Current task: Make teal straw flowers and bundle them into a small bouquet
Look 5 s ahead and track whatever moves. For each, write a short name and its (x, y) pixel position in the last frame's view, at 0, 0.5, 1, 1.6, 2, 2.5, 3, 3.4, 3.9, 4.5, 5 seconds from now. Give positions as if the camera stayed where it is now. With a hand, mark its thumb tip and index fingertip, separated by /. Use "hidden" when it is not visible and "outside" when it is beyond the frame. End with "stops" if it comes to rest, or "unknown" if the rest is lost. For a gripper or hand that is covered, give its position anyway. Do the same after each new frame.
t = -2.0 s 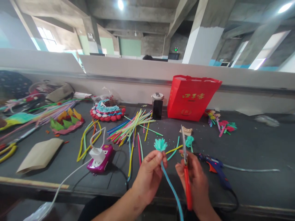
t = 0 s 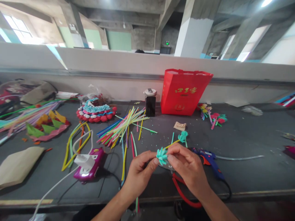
left hand: (160, 160)/(164, 158) (161, 159)/(164, 159) (158, 156)/(157, 163) (159, 158)/(160, 165) (156, 155)/(153, 162) (160, 158)/(156, 166) (158, 156)/(157, 164) (160, 157)/(160, 163) (158, 157)/(157, 164) (157, 159)/(159, 167) (158, 160)/(157, 171)
right hand: (169, 155)/(169, 160) (168, 155)/(167, 161) (167, 157)/(164, 155) (168, 157)/(167, 161) (169, 157)/(166, 154) (168, 157)/(167, 161) (169, 157)/(168, 161) (168, 156)/(169, 162) (170, 157)/(167, 156) (169, 158)/(167, 158) (169, 162)/(166, 163)

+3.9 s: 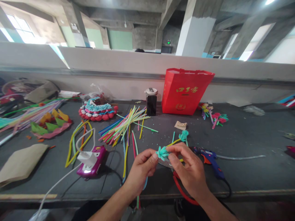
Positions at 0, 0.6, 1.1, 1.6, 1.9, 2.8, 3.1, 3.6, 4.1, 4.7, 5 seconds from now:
teal straw flower with blue stem: (162, 153) (161, 153) (162, 158) (163, 156) (160, 153) (163, 154) (163, 154) (167, 155) (176, 157) (182, 162) (181, 162)
left hand: (159, 154)/(158, 162) (158, 157)/(159, 164) (159, 158)/(158, 168) (160, 158)/(158, 165) (158, 157)/(157, 166) (159, 157)/(159, 161) (159, 159)/(160, 164) (164, 158)/(164, 161) (173, 161)/(171, 166) (179, 164)/(177, 168) (179, 163)/(176, 167)
right hand: (171, 154)/(168, 154) (170, 156)/(167, 155) (170, 159)/(167, 161) (171, 154)/(169, 158) (171, 158)/(168, 155) (170, 159)/(168, 155) (171, 160)/(169, 160) (175, 156)/(173, 160) (186, 159)/(184, 158) (192, 161)/(188, 165) (189, 158)/(186, 164)

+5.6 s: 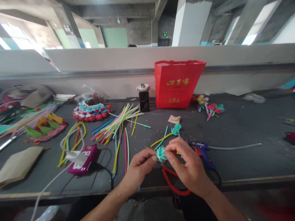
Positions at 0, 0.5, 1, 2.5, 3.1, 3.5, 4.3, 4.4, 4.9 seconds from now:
teal straw flower with blue stem: (161, 154) (160, 153) (156, 149) (153, 148) (156, 153) (158, 153) (155, 151) (155, 151) (158, 154)
left hand: (158, 156)/(159, 161) (157, 157)/(157, 162) (154, 155)/(154, 158) (155, 155)/(157, 160) (155, 158)/(157, 168) (156, 159)/(158, 169) (153, 155)/(157, 162) (155, 156)/(154, 165) (158, 160)/(155, 169)
right hand: (167, 152)/(166, 157) (169, 148)/(165, 152) (163, 153)/(160, 153) (163, 155)/(161, 155) (164, 155)/(163, 161) (164, 157)/(164, 164) (163, 155)/(160, 155) (162, 155)/(159, 156) (164, 155)/(165, 162)

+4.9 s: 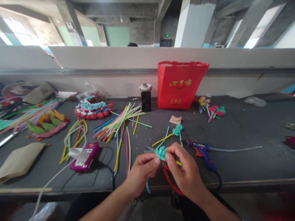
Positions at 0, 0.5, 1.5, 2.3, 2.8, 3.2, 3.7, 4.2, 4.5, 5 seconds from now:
left hand: (160, 159)/(158, 168) (156, 154)/(155, 162) (162, 161)/(163, 163) (158, 156)/(159, 161) (162, 162)/(162, 163) (164, 163)/(164, 164) (159, 158)/(161, 163) (157, 155)/(157, 161) (159, 159)/(159, 161) (161, 160)/(161, 162)
right hand: (167, 154)/(168, 162) (168, 154)/(167, 153) (168, 156)/(168, 162) (165, 158)/(162, 156) (167, 157)/(167, 163) (169, 157)/(169, 165) (167, 155)/(166, 162) (164, 158)/(160, 156) (166, 156)/(164, 159) (169, 156)/(168, 162)

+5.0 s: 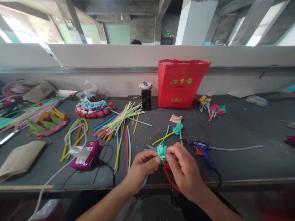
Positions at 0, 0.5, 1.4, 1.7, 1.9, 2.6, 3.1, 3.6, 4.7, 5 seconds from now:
teal straw flower with blue stem: (161, 152) (159, 150) (159, 150) (160, 150) (161, 152) (156, 146) (159, 148) (159, 149) (162, 149) (161, 152)
left hand: (161, 158)/(161, 161) (157, 153)/(157, 159) (156, 153)/(157, 158) (158, 154)/(159, 157) (159, 156)/(161, 156) (154, 150)/(149, 158) (157, 154)/(153, 161) (158, 155)/(158, 158) stops
right hand: (169, 154)/(168, 160) (164, 158)/(161, 157) (167, 156)/(164, 155) (165, 156)/(163, 160) (166, 155)/(167, 162) (166, 157)/(163, 154) (163, 156)/(161, 156) (163, 153)/(162, 159) (155, 151)/(156, 144) (169, 141)/(168, 144)

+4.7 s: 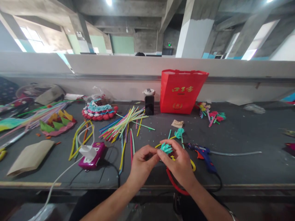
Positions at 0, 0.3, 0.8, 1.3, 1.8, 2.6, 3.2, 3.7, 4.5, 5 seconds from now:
teal straw flower with blue stem: (166, 149) (165, 152) (162, 148) (160, 145) (158, 145) (160, 147) (162, 149) (156, 142) (104, 111) (129, 127)
red and pale green straws: (132, 148) (132, 148) (132, 148) (132, 148) (132, 148) (132, 148) (132, 148) (132, 148) (143, 159) (149, 162)
left hand: (162, 155)/(161, 156) (161, 156)/(161, 158) (159, 154)/(161, 153) (155, 154)/(160, 148) (153, 153)/(157, 149) (159, 152)/(160, 158) (163, 155)/(164, 159) (155, 146)/(156, 150) (112, 115)/(114, 118) (128, 131)/(131, 134)
right hand: (160, 151)/(161, 145) (173, 142)/(172, 144) (170, 151)/(169, 151) (165, 150)/(163, 148) (163, 150)/(161, 147) (164, 153)/(161, 153) (166, 152)/(165, 157) (168, 146)/(165, 141) (151, 156)/(147, 162) (155, 167)/(155, 172)

